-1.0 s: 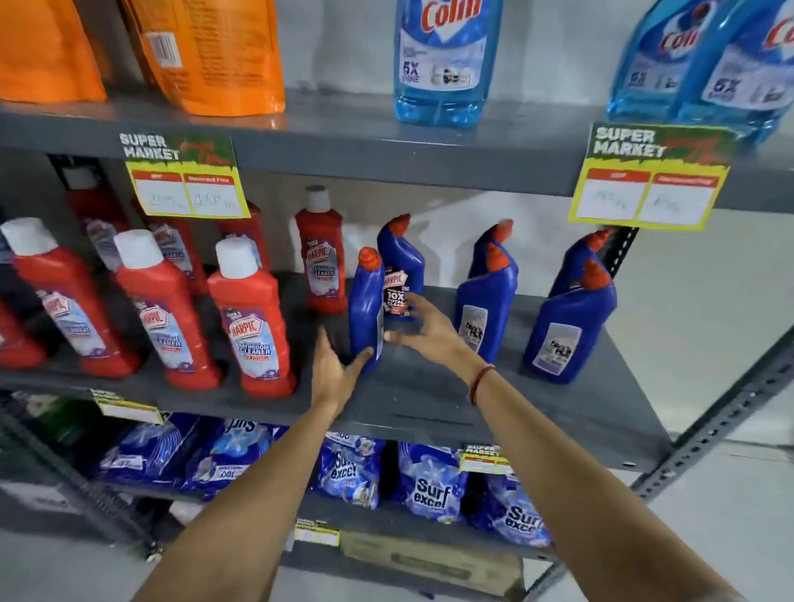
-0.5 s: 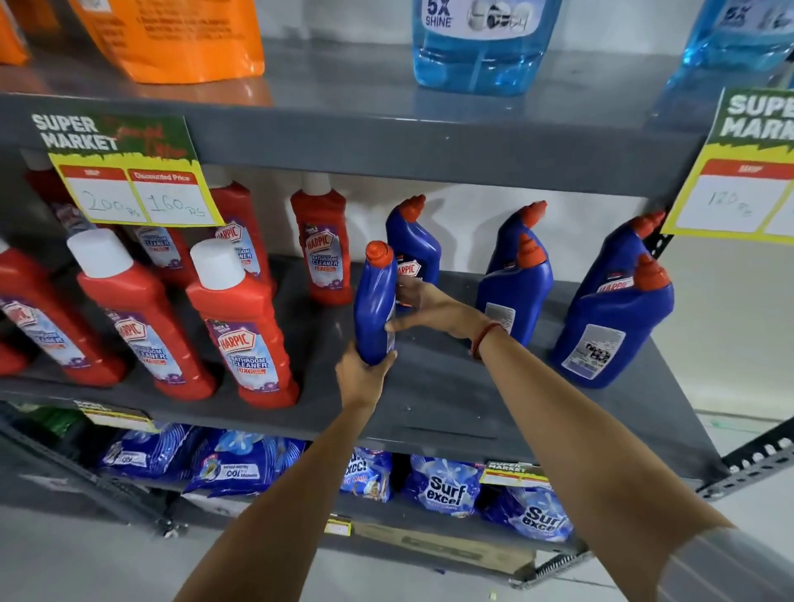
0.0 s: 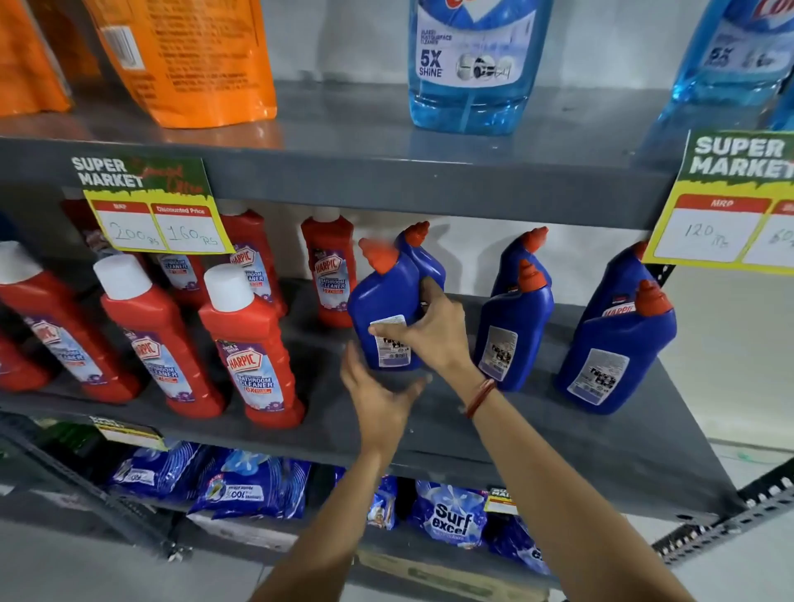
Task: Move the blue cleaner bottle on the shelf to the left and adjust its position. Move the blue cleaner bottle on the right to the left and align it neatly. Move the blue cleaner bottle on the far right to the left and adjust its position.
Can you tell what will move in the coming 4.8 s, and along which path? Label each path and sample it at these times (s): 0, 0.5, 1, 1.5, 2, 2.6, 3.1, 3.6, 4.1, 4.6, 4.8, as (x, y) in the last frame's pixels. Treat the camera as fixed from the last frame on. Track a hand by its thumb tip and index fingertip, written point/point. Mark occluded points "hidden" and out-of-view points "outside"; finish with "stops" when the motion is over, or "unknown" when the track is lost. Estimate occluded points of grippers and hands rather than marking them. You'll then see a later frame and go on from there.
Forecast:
blue Harpic cleaner bottle: (385, 310) (388, 307) (410, 333) stops
blue Harpic cleaner bottle: (614, 351) (614, 351) (614, 351) (614, 351) (614, 351) (614, 351) (614, 351) (612, 349) (620, 340) (653, 355) (640, 348)
left hand: (430, 380)/(359, 342) (394, 379)/(403, 340) (400, 355)/(394, 326) (407, 382)/(392, 370) (518, 406)/(486, 359) (510, 395)/(507, 363) (513, 391)/(497, 365) (599, 420)/(574, 371) (652, 409)/(627, 363) (628, 411)/(638, 364) (614, 408)/(609, 370)
right hand: (372, 327)/(406, 294) (399, 325)/(409, 279) (405, 349)/(423, 326) (505, 344)/(523, 343) (500, 336)/(521, 336) (507, 352)/(522, 327) (535, 361)/(549, 348) (597, 354)/(621, 343) (687, 330)/(661, 338) (713, 350)/(656, 341) (692, 356)/(650, 351)

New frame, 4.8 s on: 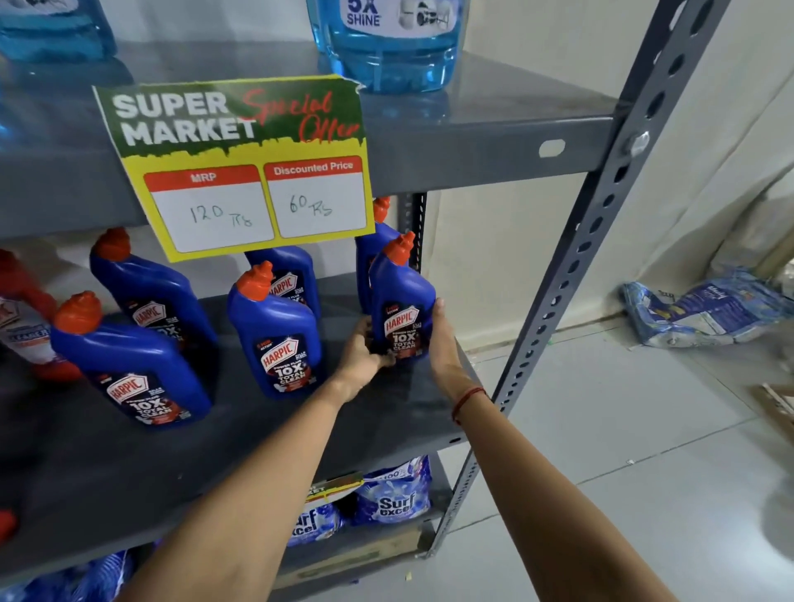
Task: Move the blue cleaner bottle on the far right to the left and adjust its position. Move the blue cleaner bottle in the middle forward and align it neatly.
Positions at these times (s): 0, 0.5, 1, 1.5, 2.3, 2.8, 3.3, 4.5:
blue Harpic cleaner bottle: (274, 334) (274, 334) (274, 334) (274, 334) (274, 334) (302, 369) (305, 389) (306, 393)
blue Harpic cleaner bottle: (401, 302) (406, 313) (421, 351) (426, 358) (425, 367) stops
left hand: (394, 363)/(386, 328) (397, 369)/(379, 349) (414, 414)/(394, 389) (419, 425)/(393, 396) (239, 381)/(233, 366) (281, 424)/(269, 398) (284, 445)/(273, 415) (146, 422)/(132, 400)
right hand: (436, 297)/(414, 300) (438, 331)/(420, 334) (456, 374)/(435, 375) (459, 382)/(439, 382) (303, 355)/(328, 333) (315, 390)/(325, 375) (322, 415)/(331, 394) (169, 402)/(190, 367)

